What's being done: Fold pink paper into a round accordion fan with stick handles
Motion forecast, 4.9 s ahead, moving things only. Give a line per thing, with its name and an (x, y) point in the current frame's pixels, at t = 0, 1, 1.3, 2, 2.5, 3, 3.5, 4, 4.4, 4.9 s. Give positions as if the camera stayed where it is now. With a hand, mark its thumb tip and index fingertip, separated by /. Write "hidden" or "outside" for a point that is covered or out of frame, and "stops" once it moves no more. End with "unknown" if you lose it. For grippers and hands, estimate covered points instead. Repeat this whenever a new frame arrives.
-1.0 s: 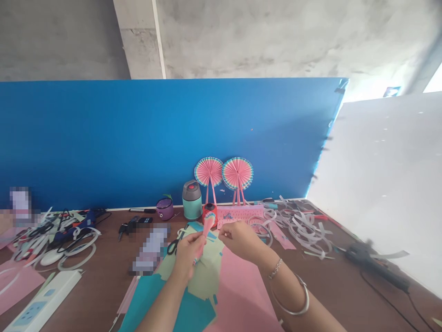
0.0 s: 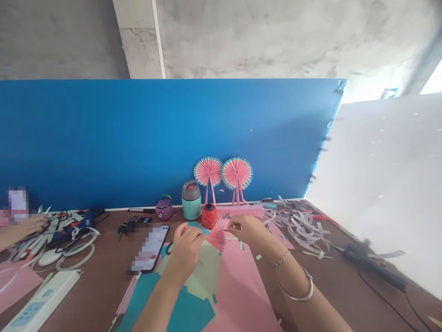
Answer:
pink pleated paper fan with teal edges: (213, 236) (220, 246) (194, 224) (212, 242) (222, 250) (200, 226) (217, 243) (229, 254) (201, 227) (207, 231)
left hand: (196, 240)/(209, 239) (216, 250)/(210, 243) (193, 228)/(184, 226) (197, 242)/(211, 244) (215, 249)/(209, 244) (191, 235)/(194, 231) (203, 243)/(211, 242) (217, 253)/(220, 255) (198, 231)/(188, 230) (195, 238)/(203, 237)
right hand: (234, 229)/(234, 235) (220, 231)/(222, 236) (219, 243)/(218, 248) (224, 223)/(221, 228) (221, 229)/(221, 234) (213, 246)/(209, 253) (220, 228)/(220, 239) (226, 236)/(228, 240) (213, 244)/(214, 249) (216, 236)/(216, 247)

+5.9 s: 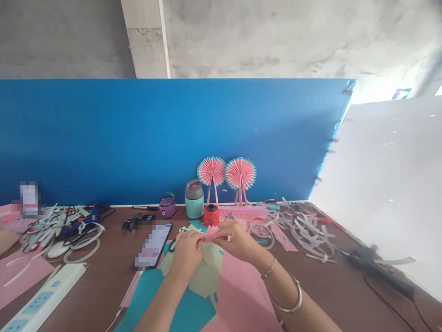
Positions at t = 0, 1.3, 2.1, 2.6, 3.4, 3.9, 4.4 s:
pink pleated paper fan with teal edges: (209, 235) (199, 230) (207, 228) (225, 254) (201, 229) stops
left hand: (197, 241)/(207, 240) (201, 229)/(192, 223) (197, 237)/(204, 236) (210, 253)/(217, 258) (204, 230)/(203, 229) (205, 233)/(203, 231) (200, 228)/(200, 231)
right hand: (214, 238)/(212, 247) (214, 243)/(215, 249) (218, 236)/(216, 244) (219, 233)/(218, 239) (208, 235)/(214, 240) (210, 239)/(214, 248) (212, 240)/(205, 236)

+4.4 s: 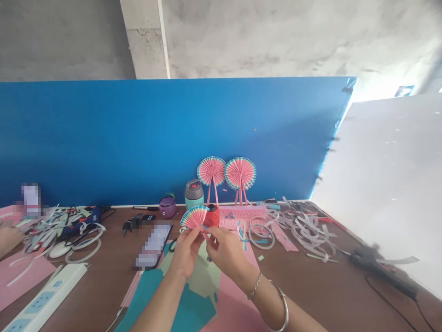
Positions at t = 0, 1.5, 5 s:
left hand: (199, 228)/(200, 231) (202, 234)/(201, 232) (205, 235)/(203, 230)
right hand: (212, 240)/(205, 236) (216, 232)/(214, 236) (213, 235)/(208, 233)

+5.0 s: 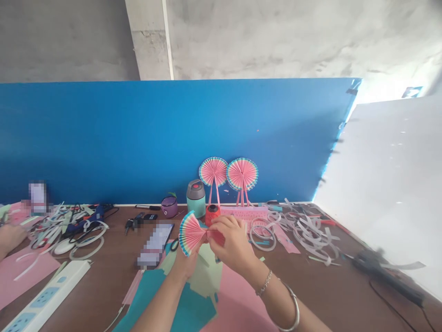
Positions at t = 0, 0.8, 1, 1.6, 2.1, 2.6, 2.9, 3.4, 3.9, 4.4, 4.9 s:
pink pleated paper fan with teal edges: (200, 232) (201, 229) (200, 229) (201, 229) (202, 244) (206, 230) (207, 230) (209, 229) (210, 234) stops
left hand: (206, 236)/(204, 230) (206, 232)/(206, 231) (205, 232)/(205, 234) (208, 234)/(209, 236) (211, 236)/(212, 235) (207, 233)/(207, 233) (208, 233)/(209, 237) stops
right hand: (214, 235)/(209, 233) (212, 234)/(210, 237) (213, 238)/(210, 245) (214, 238)/(209, 244) (216, 236)/(211, 243) (210, 235)/(213, 241) (211, 235)/(214, 242) (212, 234)/(216, 240) (214, 236)/(218, 243) (212, 236)/(213, 242) (211, 238)/(214, 245)

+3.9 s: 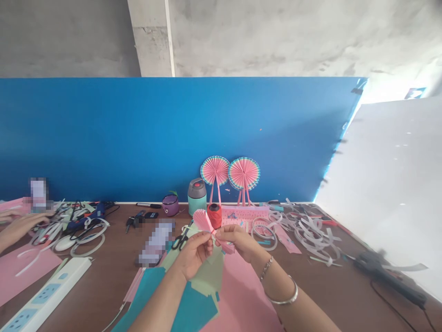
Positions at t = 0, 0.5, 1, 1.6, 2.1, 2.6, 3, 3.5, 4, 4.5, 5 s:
pink pleated paper fan with teal edges: (211, 232) (211, 234) (211, 235) (212, 237) (219, 241) (222, 248) (223, 249) (221, 265) stops
left hand: (211, 234)/(210, 239) (210, 235)/(209, 240) (211, 235)/(210, 239) (211, 237)/(211, 241) (217, 237)/(212, 245) (221, 243)/(218, 252) (222, 243)/(218, 254) (215, 243)/(215, 247) (208, 271)/(209, 269) (212, 252)/(211, 259) (211, 260)/(211, 262)
right hand: (216, 235)/(219, 242) (214, 235)/(215, 241) (212, 237)/(215, 244) (216, 241)/(218, 246) (223, 244)/(222, 250) (227, 252)/(228, 252) (219, 249)/(220, 255) (222, 263)/(222, 265) (222, 264)/(221, 265) (223, 268)/(218, 268) (221, 269)/(217, 275)

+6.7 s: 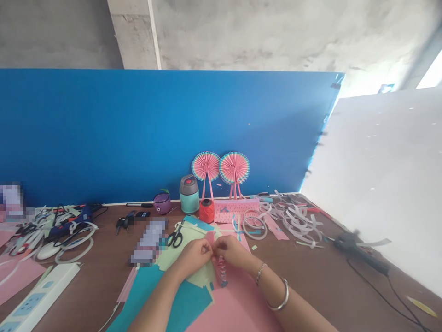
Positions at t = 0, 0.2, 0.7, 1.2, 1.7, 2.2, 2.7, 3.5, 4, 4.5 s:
pink pleated paper fan with teal edges: (217, 258) (217, 258) (215, 257) (215, 256) (215, 254) (215, 253) (214, 249) (211, 251) stops
left hand: (207, 253)/(210, 257) (208, 253)/(210, 256) (211, 251)/(211, 255) (210, 255)/(208, 257) (209, 255)/(207, 255) (208, 250)/(212, 251) (208, 247)/(209, 249) (209, 242)/(209, 249) (208, 249)/(212, 244) (207, 247)/(210, 248)
right hand: (220, 255)/(214, 256) (220, 259)/(214, 257) (216, 255)/(214, 256) (219, 251)/(213, 253) (219, 251)/(212, 252) (220, 249)/(215, 251) (219, 252)/(212, 251) (216, 249)/(214, 252) stops

